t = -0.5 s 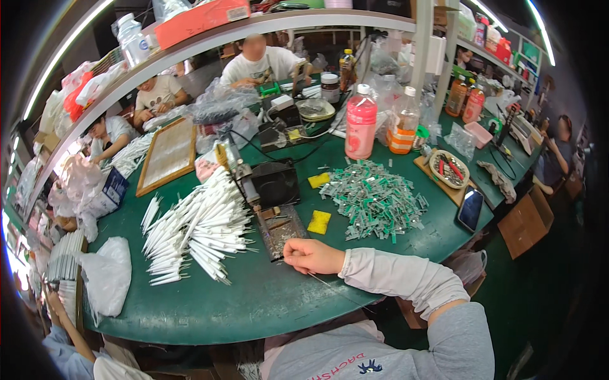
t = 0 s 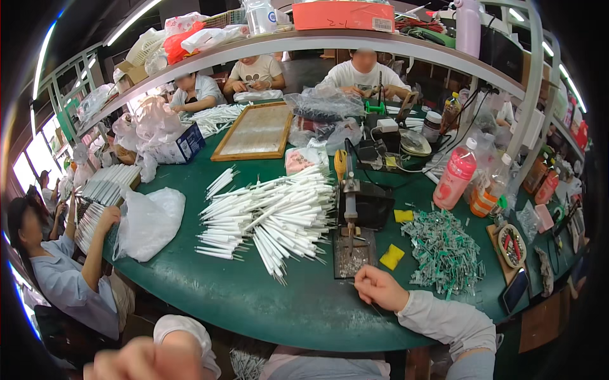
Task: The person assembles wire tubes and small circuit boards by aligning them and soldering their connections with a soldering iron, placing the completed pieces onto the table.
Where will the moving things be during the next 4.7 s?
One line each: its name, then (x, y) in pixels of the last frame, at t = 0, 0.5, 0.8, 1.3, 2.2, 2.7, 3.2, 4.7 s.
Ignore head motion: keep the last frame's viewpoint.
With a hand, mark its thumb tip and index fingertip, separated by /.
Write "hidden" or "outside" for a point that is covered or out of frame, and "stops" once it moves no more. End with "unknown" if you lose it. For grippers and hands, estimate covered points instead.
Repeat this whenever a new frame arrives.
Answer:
thin solder wire: (377, 311) (378, 314) (379, 317) (381, 321) (427, 324) (399, 318) (368, 308) (365, 304)
white tube with wire leads: hidden hidden hidden hidden (330, 303) (326, 294) stops
small green circuit board: hidden hidden hidden hidden (412, 280) (378, 286) (348, 283) (347, 281)
right hand: (354, 285)/(356, 285) (353, 294)/(355, 294) (353, 296)/(355, 296) (354, 295)/(355, 295) (417, 290)/(419, 281) (388, 291)/(390, 283) (357, 291)/(354, 287) (357, 290)/(351, 285)

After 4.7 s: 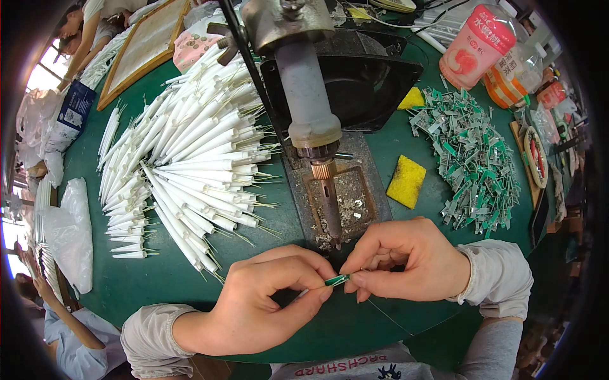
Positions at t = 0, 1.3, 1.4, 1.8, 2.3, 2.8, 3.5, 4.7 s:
thin solder wire: (381, 312) (387, 294) (385, 294) (388, 296) (438, 289) (468, 282) (414, 311) (376, 322)
white tube with wire leads: (297, 295) hidden hidden (272, 308) hidden hidden (297, 337) (297, 337)
small green circuit board: (338, 280) (333, 245) (333, 244) (330, 241) (356, 314) (359, 335) (353, 332) (353, 332)
small green circuit board: hidden hidden hidden hidden hidden hidden (372, 275) (340, 286)
left hand: (320, 293)/(322, 293) (321, 263)/(318, 265) (320, 261)/(317, 263) (313, 260)/(311, 262) (332, 323)/(332, 321) (335, 348)/(344, 337) (264, 256)/(270, 235) (322, 305)/(322, 298)
right hand: (359, 282)/(346, 270) (366, 257)/(375, 247) stops

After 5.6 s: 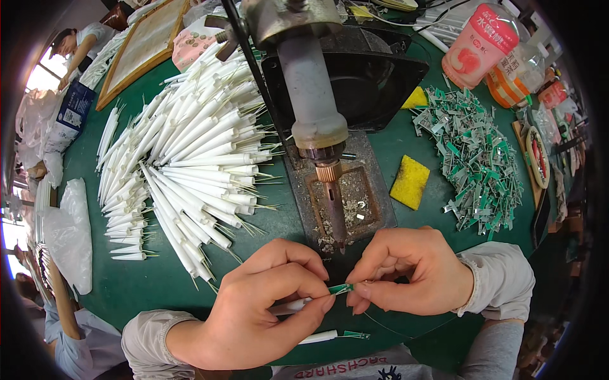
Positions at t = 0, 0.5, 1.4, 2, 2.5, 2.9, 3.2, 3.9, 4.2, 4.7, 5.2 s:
thin solder wire: (379, 323) (378, 315) (382, 300) (388, 301) (459, 261) (457, 250) (458, 257) (434, 284) (421, 297) (393, 321) (391, 328)
white tube with wire leads: (287, 307) (288, 291) (280, 279) (293, 292) (301, 300) (311, 310) (319, 318) stops
small green circuit board: (341, 289) (341, 270) (336, 251) (334, 240) (349, 290) (352, 320) stops
white tube with wire leads: hidden hidden hidden hidden hidden hidden hidden hidden (270, 323) (277, 301) (244, 304)
small green circuit board: hidden hidden hidden hidden hidden hidden hidden (369, 277) (356, 288) (343, 294) (348, 313)
left hand: (324, 307)/(326, 300) (320, 285)/(325, 282) (322, 269)/(320, 264) (317, 257)/(312, 253) (327, 299)/(329, 297) (325, 319)/(330, 312) (242, 245)/(249, 218) (263, 269)/(268, 257) (297, 322)/(312, 315) (317, 306)/(315, 292) (311, 305)/(320, 306)
right hand: (363, 293)/(359, 282) (364, 279)/(366, 266) (371, 268)/(383, 249) (367, 262)/(378, 254) (437, 140)/(443, 137) (436, 137)/(439, 132) (445, 147)/(449, 137) (380, 282)/(372, 273) (371, 294)/(363, 284) (362, 295)/(354, 285) (358, 312)/(350, 305)

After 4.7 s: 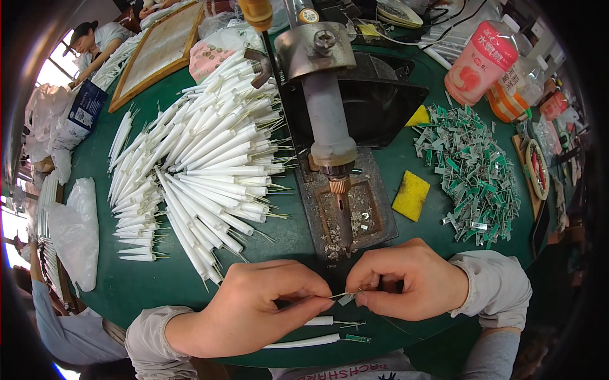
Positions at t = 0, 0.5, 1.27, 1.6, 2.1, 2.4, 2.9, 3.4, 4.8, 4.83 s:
thin solder wire: (392, 324) (391, 331) (384, 320) (379, 325) (378, 325) (378, 324) (380, 321) (388, 304) hidden hidden
white tube with wire leads: (284, 303) (253, 305) (298, 300) (301, 302) (301, 304) (301, 300) (301, 297) (294, 278) (294, 290) (296, 295)
small green circuit board: (346, 298) (350, 316) (353, 286) (340, 289) (340, 289) (341, 287) (344, 280) (342, 255) (337, 278) (338, 285)
left hand: (321, 309)/(320, 295) (315, 308)/(325, 308) (324, 306)/(326, 299) (327, 305)/(327, 299) (325, 305)/(325, 300) (327, 301)/(325, 296) (325, 294)/(327, 289) (323, 271)/(322, 267) (321, 286)/(318, 284) (322, 295)/(319, 294)
right hand: (364, 300)/(357, 290) (360, 315)/(352, 309) (363, 294)/(365, 285) (355, 288)/(360, 282) (354, 284)/(359, 284) (356, 281)/(364, 281) (359, 276)/(365, 274) (368, 269)/(382, 261) (392, 265)/(406, 255) (406, 240)/(417, 233)

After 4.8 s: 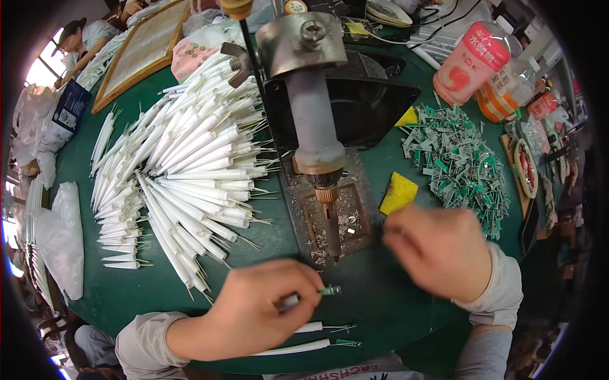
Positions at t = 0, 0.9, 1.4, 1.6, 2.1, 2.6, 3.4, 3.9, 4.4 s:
thin solder wire: hidden (427, 300) (407, 332) hidden hidden hidden hidden hidden hidden
white tube with wire leads: (285, 301) (270, 322) stops
small green circuit board: (329, 291) (339, 323) stops
white tube with wire leads: hidden (230, 207) (244, 285) (250, 287) (252, 295) hidden hidden hidden hidden
left hand: (312, 300)/(310, 299) (238, 231)/(242, 216) (314, 317)/(317, 315) (321, 313)/(320, 298) (341, 321)/(323, 314) (332, 320)/(322, 314) (335, 307)/(328, 300) (338, 309)/(332, 302) (339, 314)/(332, 305)
right hand: (397, 242)/(409, 236) (408, 212)/(416, 206) (362, 308)/(360, 296) (360, 312)/(351, 300) (354, 292)/(350, 290) (356, 292)/(352, 288) (350, 295)/(347, 295) (352, 298)/(348, 296) (352, 301)/(348, 299)

